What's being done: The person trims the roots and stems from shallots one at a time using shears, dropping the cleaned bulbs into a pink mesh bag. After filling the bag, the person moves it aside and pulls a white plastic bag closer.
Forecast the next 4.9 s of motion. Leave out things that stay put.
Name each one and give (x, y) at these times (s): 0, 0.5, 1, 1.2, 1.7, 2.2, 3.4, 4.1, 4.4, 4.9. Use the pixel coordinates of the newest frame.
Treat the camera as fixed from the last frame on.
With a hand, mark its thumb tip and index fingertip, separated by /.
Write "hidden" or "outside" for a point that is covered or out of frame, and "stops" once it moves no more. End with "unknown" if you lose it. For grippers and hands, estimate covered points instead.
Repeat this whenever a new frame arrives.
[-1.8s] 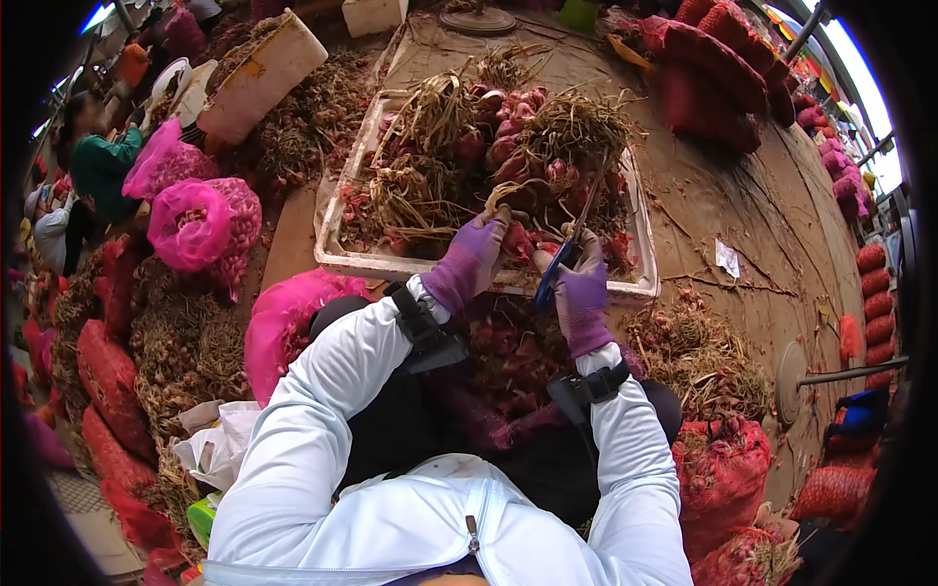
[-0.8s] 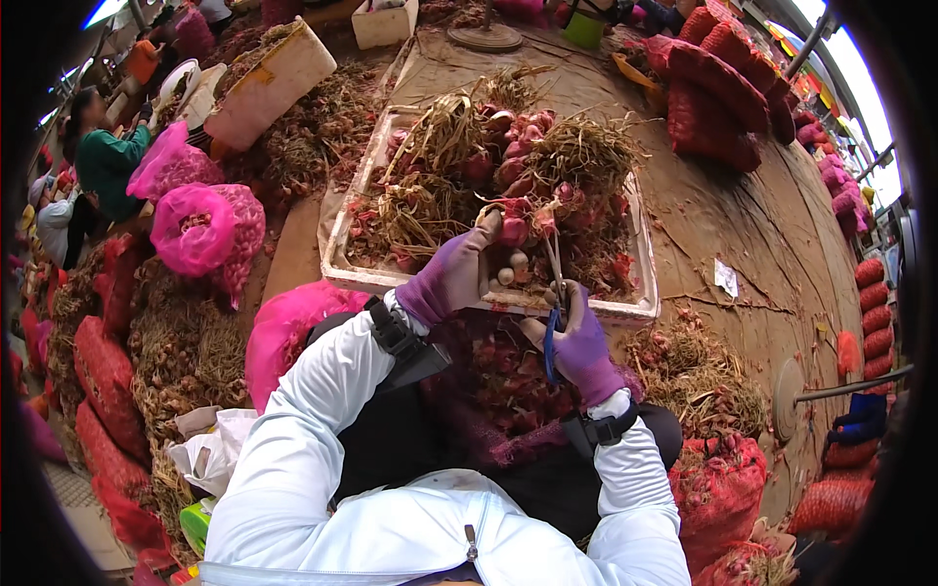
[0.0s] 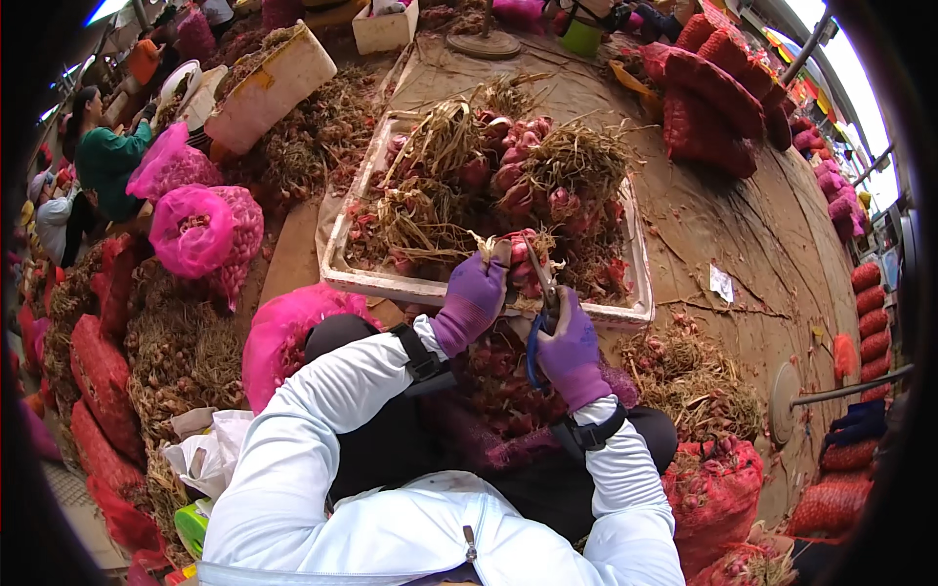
blue-handled shears: (548, 300) (596, 288) (643, 295) (590, 288) (600, 287) (566, 312) (613, 288) (603, 293) (598, 300) (553, 322)
red shallot cluster with short dry stem: (517, 256) (531, 275) (511, 239) (536, 285) (545, 294) (536, 281) (545, 273) (545, 288) (542, 274) (532, 287)
left hand: (501, 246)/(500, 266) (515, 251)/(520, 287) (500, 224)/(500, 253) (530, 269)/(518, 270) (546, 291)/(550, 285) (538, 281)/(543, 268) (546, 296)/(558, 265) (547, 285)/(556, 272) (534, 265)/(547, 255) (522, 264)/(537, 272)
right hand: (514, 324)/(556, 289) (559, 297)/(569, 283) (603, 314)/(606, 281) (559, 304)/(574, 281) (563, 299)/(584, 272) (551, 325)/(560, 296) (581, 292)/(602, 268) (572, 302)/(591, 277) (564, 310)/(584, 282) (549, 322)/(562, 294)

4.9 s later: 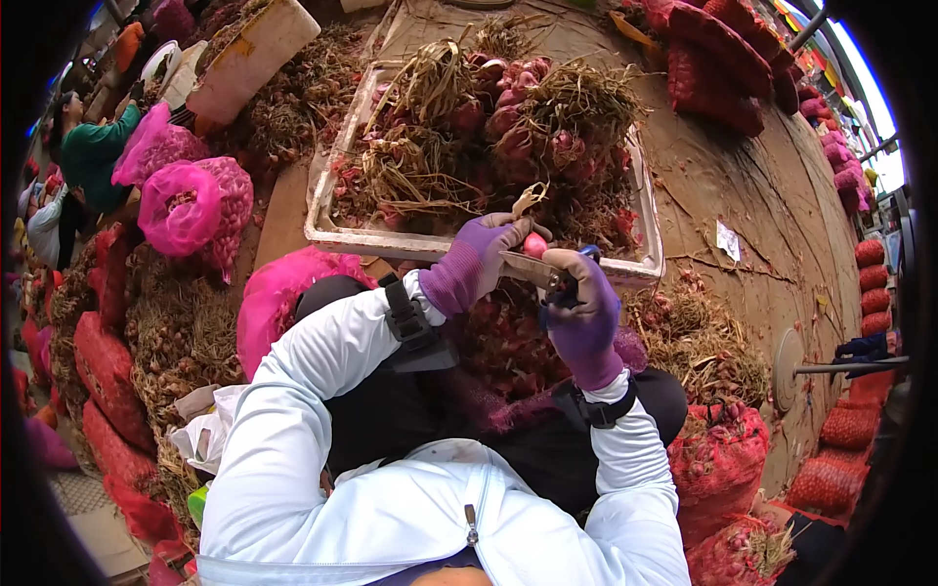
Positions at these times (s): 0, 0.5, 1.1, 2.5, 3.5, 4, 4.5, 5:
blue-handled shears: (557, 280) (581, 262) (600, 259) (586, 257) (561, 267) (649, 230) (556, 201) (613, 199)
red shallot cluster with short dry stem: (533, 242) (527, 228) (507, 261) (537, 265) (523, 242) (456, 180) hidden hidden
left hand: (522, 216)/(538, 225) (522, 196)/(539, 197) (528, 248)/(534, 206) (531, 228)/(530, 238) (529, 260)/(520, 252) (461, 200)/(473, 200) (284, 333)/(279, 341) (360, 214)/(368, 188)
right hand: (553, 280)/(567, 249) (550, 278)/(575, 250) (559, 272)/(567, 259) (558, 269)/(569, 246) (538, 293)/(570, 260) (633, 223)/(643, 213) (557, 209)/(559, 180) (571, 216)/(583, 176)

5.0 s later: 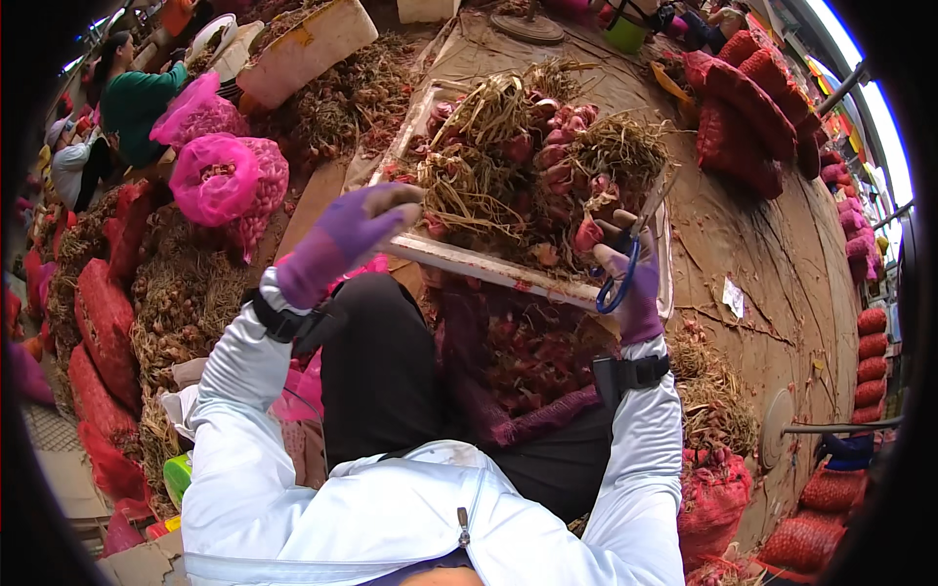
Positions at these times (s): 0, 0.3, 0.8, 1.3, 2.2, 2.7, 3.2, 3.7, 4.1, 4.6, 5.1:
blue-handled shears: (635, 239) (610, 280) (600, 301) (598, 304) (612, 304) (596, 302) (599, 302) (618, 301) (627, 296) (576, 299) (574, 306)
red shallot with ragged skin and roots: (591, 233) (565, 277) (559, 300) (559, 303) (570, 297) (567, 295) (572, 297) (569, 300) (567, 303) (555, 303) (556, 308)
left hand: (412, 215)/(420, 194) (564, 288)/(568, 285) (548, 290)/(551, 298) (548, 295)/(549, 299) (561, 301)/(568, 295) (550, 324)/(562, 282) (550, 328)/(576, 280) (559, 309)/(569, 287) (549, 303)/(557, 291) (547, 315)/(551, 305) (546, 308)/(557, 296)
right hand: (596, 249)/(611, 215) (570, 293)/(585, 268) (560, 314)/(581, 289) (558, 317)/(581, 285) (575, 306)/(594, 287) (566, 301)/(587, 286) (567, 304)/(582, 283) (581, 307)/(601, 286) (595, 294)/(613, 276) (563, 310)/(578, 286) (559, 320)/(575, 292)

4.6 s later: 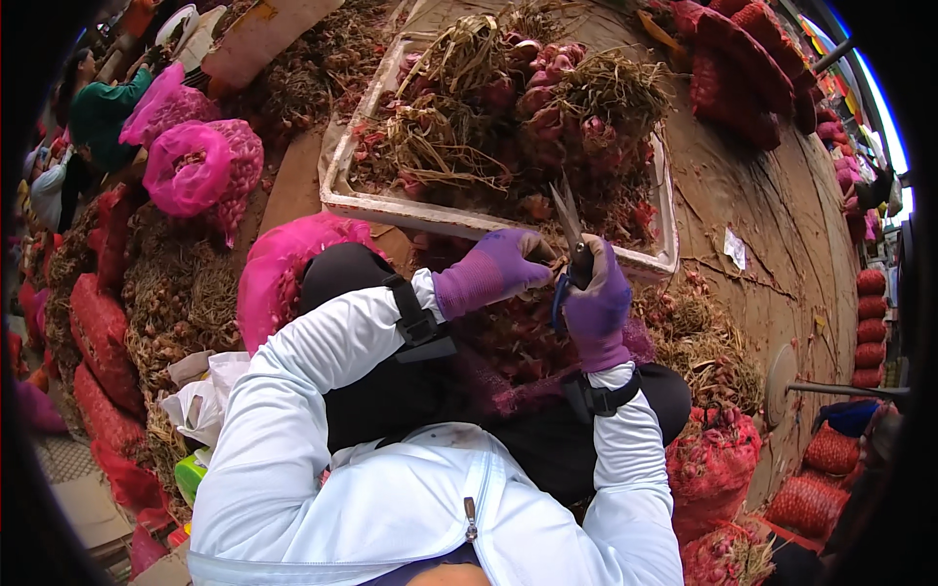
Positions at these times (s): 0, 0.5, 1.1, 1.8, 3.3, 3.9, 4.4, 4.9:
blue-handled shears: (577, 256) (575, 264) (658, 261) (624, 256) (588, 277) (609, 264) stops
red shallot with ragged skin and roots: (554, 261) (556, 267) (556, 227) (574, 260) (553, 208) (553, 218) (570, 264) (560, 261)
left hand: (546, 275)/(549, 263) (544, 267)/(555, 254) (542, 229)/(552, 221) (554, 253)/(558, 256) (529, 197)/(537, 203) (530, 210)/(534, 211) (565, 264)/(572, 248) (564, 277)/(569, 277)
right hand: (563, 269)/(579, 242) (559, 280)/(575, 249) (645, 258)/(648, 249) (588, 267)/(607, 243) (555, 299)/(589, 265) (586, 267)/(588, 267) (578, 272)/(593, 249) (588, 275)/(600, 257)

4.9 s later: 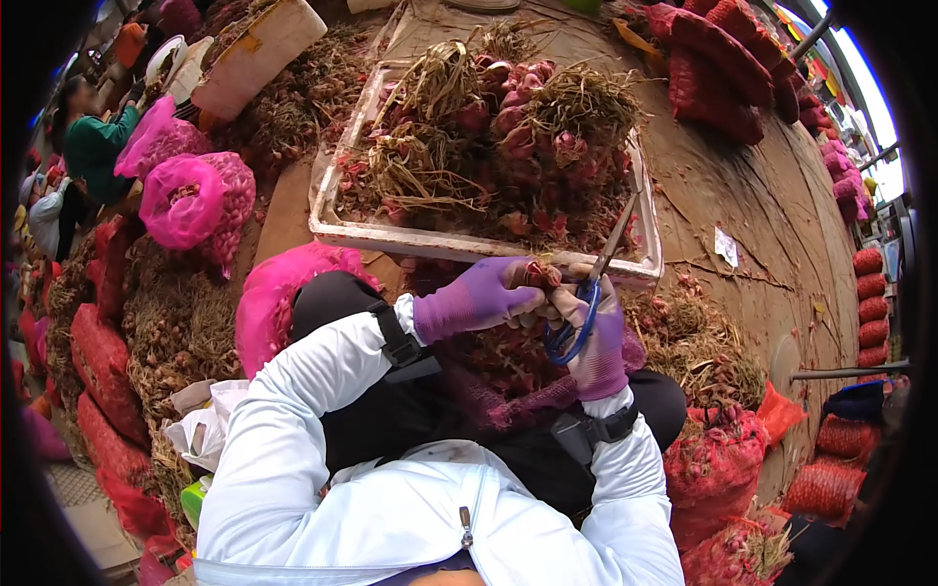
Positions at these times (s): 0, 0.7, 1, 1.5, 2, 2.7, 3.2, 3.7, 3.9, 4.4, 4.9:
blue-handled shears: (595, 275) (594, 281) (582, 284) (589, 274) (628, 283) (537, 317) (541, 339) (551, 342) (572, 320) (592, 310) (637, 217)
red shallot with ragged skin and roots: (539, 275) (539, 289) (544, 297) (544, 290) (550, 327) (518, 253) (522, 281) (518, 289) (519, 307) (529, 335) (272, 294)
left hand: (544, 291)/(550, 290) (535, 305)/(531, 311) (546, 309)/(546, 312) (542, 281)/(545, 299) (528, 307)/(552, 337) (515, 264)/(512, 200) (510, 293)/(530, 215) (520, 292)/(525, 276) (522, 318)/(527, 291) (532, 348)/(546, 328) (278, 282)/(278, 283)
right hand: (568, 287)/(579, 268) (566, 293)/(578, 270) (550, 289)/(564, 266) (555, 289)/(570, 264) (594, 318)/(595, 271) (510, 355)/(529, 312) (520, 351)/(529, 340) (527, 347)/(534, 346) (537, 335)/(557, 313) (559, 326)/(576, 304) (631, 221)/(642, 205)

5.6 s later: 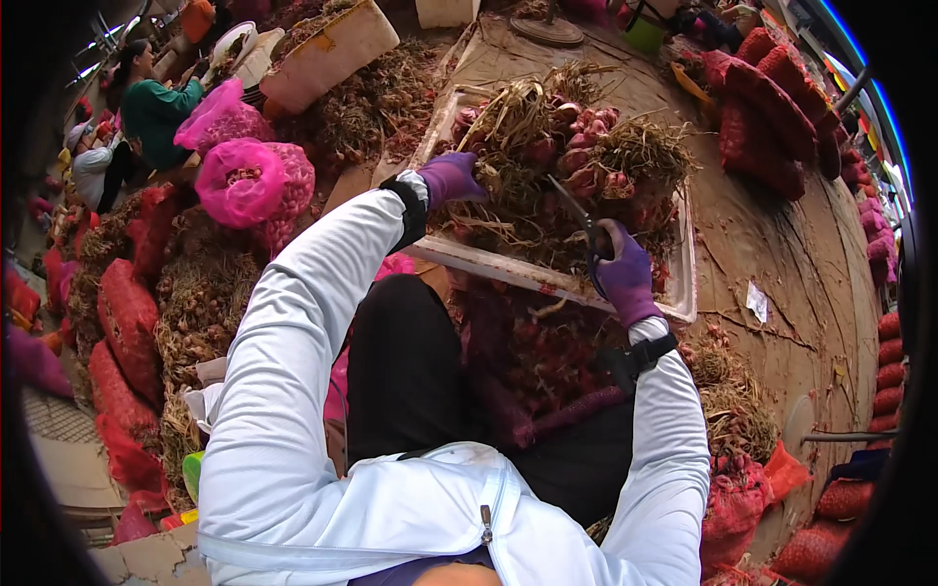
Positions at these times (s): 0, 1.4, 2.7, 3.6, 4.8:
blue-handled shears: (592, 234) (665, 292) (647, 299) (646, 308) (670, 311)
tangled bunch of dry shallot stalks: (495, 198) (572, 331) (557, 372) stops
red shallot with long dry stem: hidden hidden (621, 292) (601, 308) (599, 307)
left hand: (488, 200)/(473, 161) (530, 157)/(537, 150) (624, 302)/(625, 301) (589, 329)/(604, 301) (581, 291)/(608, 285)
right hand: (595, 249)/(601, 222) (645, 296)/(645, 286) (615, 315)/(635, 285) (615, 317)/(631, 292) (633, 320)/(640, 295)

